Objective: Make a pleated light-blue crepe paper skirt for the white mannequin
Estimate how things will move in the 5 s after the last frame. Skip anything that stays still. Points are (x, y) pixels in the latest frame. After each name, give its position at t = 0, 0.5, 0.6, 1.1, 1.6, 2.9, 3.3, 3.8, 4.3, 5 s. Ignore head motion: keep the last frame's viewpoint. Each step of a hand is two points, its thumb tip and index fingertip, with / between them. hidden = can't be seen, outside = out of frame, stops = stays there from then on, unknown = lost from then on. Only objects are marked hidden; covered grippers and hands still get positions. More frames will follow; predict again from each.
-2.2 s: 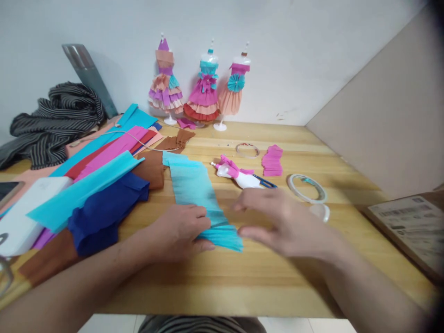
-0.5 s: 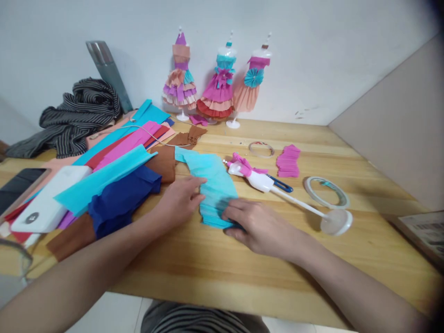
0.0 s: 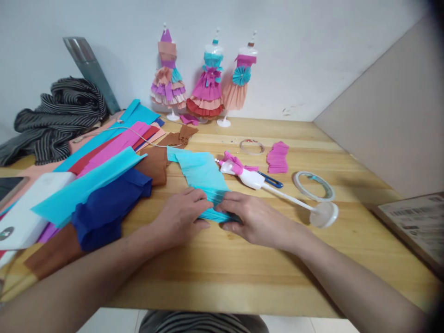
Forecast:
left hand: (207, 221)/(211, 215) (206, 221)/(205, 220) (206, 221)/(206, 221) (209, 219)/(205, 222) (207, 218)/(203, 222) (201, 215)/(204, 216) (203, 214)/(204, 217) (202, 213)/(201, 220) (206, 220)/(202, 224) (190, 212)/(202, 204)
right hand: (226, 224)/(217, 216) (229, 219)/(217, 221) (229, 220)/(217, 221) (225, 222)/(223, 224) (229, 220)/(230, 225) (235, 218)/(235, 220) (236, 217)/(236, 221) (235, 217)/(234, 223) stops

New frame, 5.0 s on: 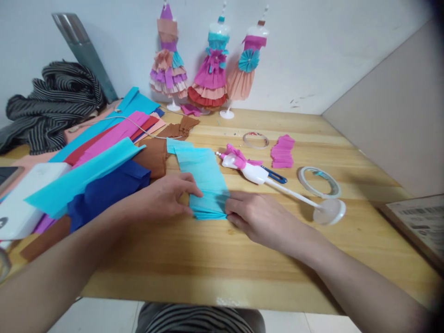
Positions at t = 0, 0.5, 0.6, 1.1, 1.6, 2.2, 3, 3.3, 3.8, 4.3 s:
left hand: (189, 205)/(201, 198) (213, 226)/(207, 214) (209, 218)/(204, 216) (203, 211)/(205, 210) (204, 210)/(201, 213) (202, 208)/(202, 212) (200, 204)/(203, 211) (202, 204)/(201, 213) (201, 206)/(202, 212) (200, 208)/(203, 206)
right hand: (234, 212)/(234, 220) (234, 211)/(234, 219) (233, 211)/(234, 220) (235, 211)/(234, 215) (235, 212)/(232, 217) (237, 211)/(229, 209) (233, 208)/(229, 214) stops

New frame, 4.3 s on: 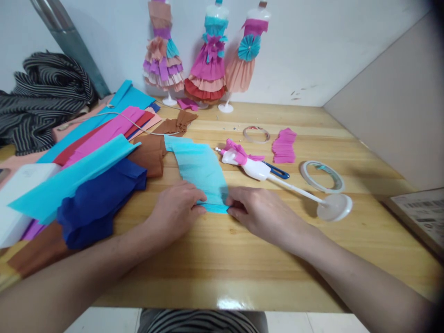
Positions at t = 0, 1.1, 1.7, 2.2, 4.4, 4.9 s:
light-blue pleated crepe paper strip: (203, 174) (202, 175) (201, 175) (201, 174) (209, 191) (208, 191)
left hand: (200, 208)/(203, 206) (212, 210)/(209, 209) (209, 209)/(204, 211) (208, 209)/(204, 212) (200, 191)/(197, 198) (196, 192)/(189, 201)
right hand: (237, 209)/(231, 212) (233, 208)/(231, 213) (234, 208)/(230, 211) (227, 209)/(226, 214) unknown

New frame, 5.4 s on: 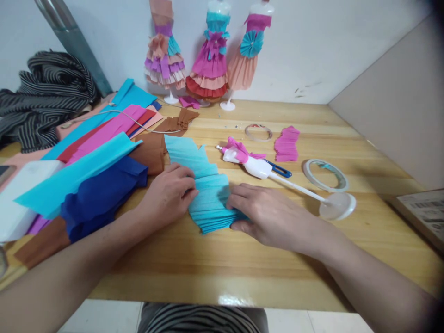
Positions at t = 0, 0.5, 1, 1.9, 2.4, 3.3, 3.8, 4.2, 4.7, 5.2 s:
light-blue pleated crepe paper strip: (205, 185) (201, 181) (200, 181) (200, 178) stops
left hand: (197, 188)/(193, 194) (216, 232)/(205, 220) (212, 222)/(206, 221) (210, 214)/(206, 225) (211, 214)/(208, 225) (217, 223)/(209, 222) (210, 212)/(204, 220) (211, 209)/(207, 219) (209, 210)/(205, 221) (203, 211)/(201, 217)
right hand: (234, 222)/(232, 214) (235, 216)/(237, 220) (230, 222)/(234, 222) (230, 217)/(229, 222) (231, 218)/(230, 223) (227, 215)/(229, 224) (228, 214)/(228, 220) (226, 214)/(228, 220) (228, 213)/(228, 219) (234, 210)/(236, 218)

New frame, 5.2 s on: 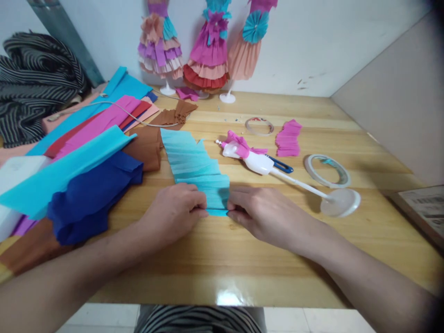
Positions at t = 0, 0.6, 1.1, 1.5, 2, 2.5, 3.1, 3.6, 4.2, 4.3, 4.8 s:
left hand: (201, 208)/(199, 215) (199, 207)/(194, 218) (196, 208)/(200, 212) (198, 207)/(201, 215) (200, 203)/(198, 215) (201, 203)/(196, 216) (197, 205)/(200, 212) (196, 205)/(200, 211) (197, 205)/(196, 210) (196, 204)/(195, 209) (192, 201)/(197, 200)
right hand: (234, 208)/(236, 215) (236, 208)/(233, 211) (234, 207)/(234, 213) (233, 210)/(230, 216) (236, 211)/(237, 219) (238, 209)/(239, 216) (240, 208)/(235, 209) (234, 205)/(235, 214) (238, 205)/(231, 212) (239, 205)/(226, 207) (236, 204)/(223, 206)

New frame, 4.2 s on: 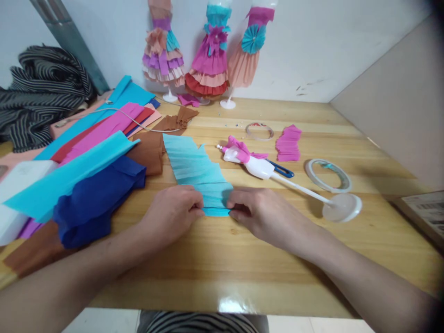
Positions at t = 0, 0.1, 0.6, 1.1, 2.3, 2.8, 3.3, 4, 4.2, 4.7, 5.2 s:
left hand: (198, 209)/(198, 214) (197, 208)/(197, 214) (194, 206)/(199, 205) (194, 205)/(196, 212) (173, 169)/(178, 168) (202, 188)/(201, 186) (181, 172)/(196, 174) (215, 211)/(210, 208) (211, 207)/(207, 212) (210, 211)/(206, 212) (207, 207)/(206, 213)
right hand: (239, 210)/(232, 216) (240, 210)/(228, 211) (237, 209)/(225, 210) (237, 208)/(233, 213) (239, 197)/(226, 197) (240, 209)/(235, 205) (238, 204)/(235, 212) (238, 205)/(236, 211) (239, 204)/(236, 211) (238, 205)/(235, 211) (232, 213)/(231, 210)

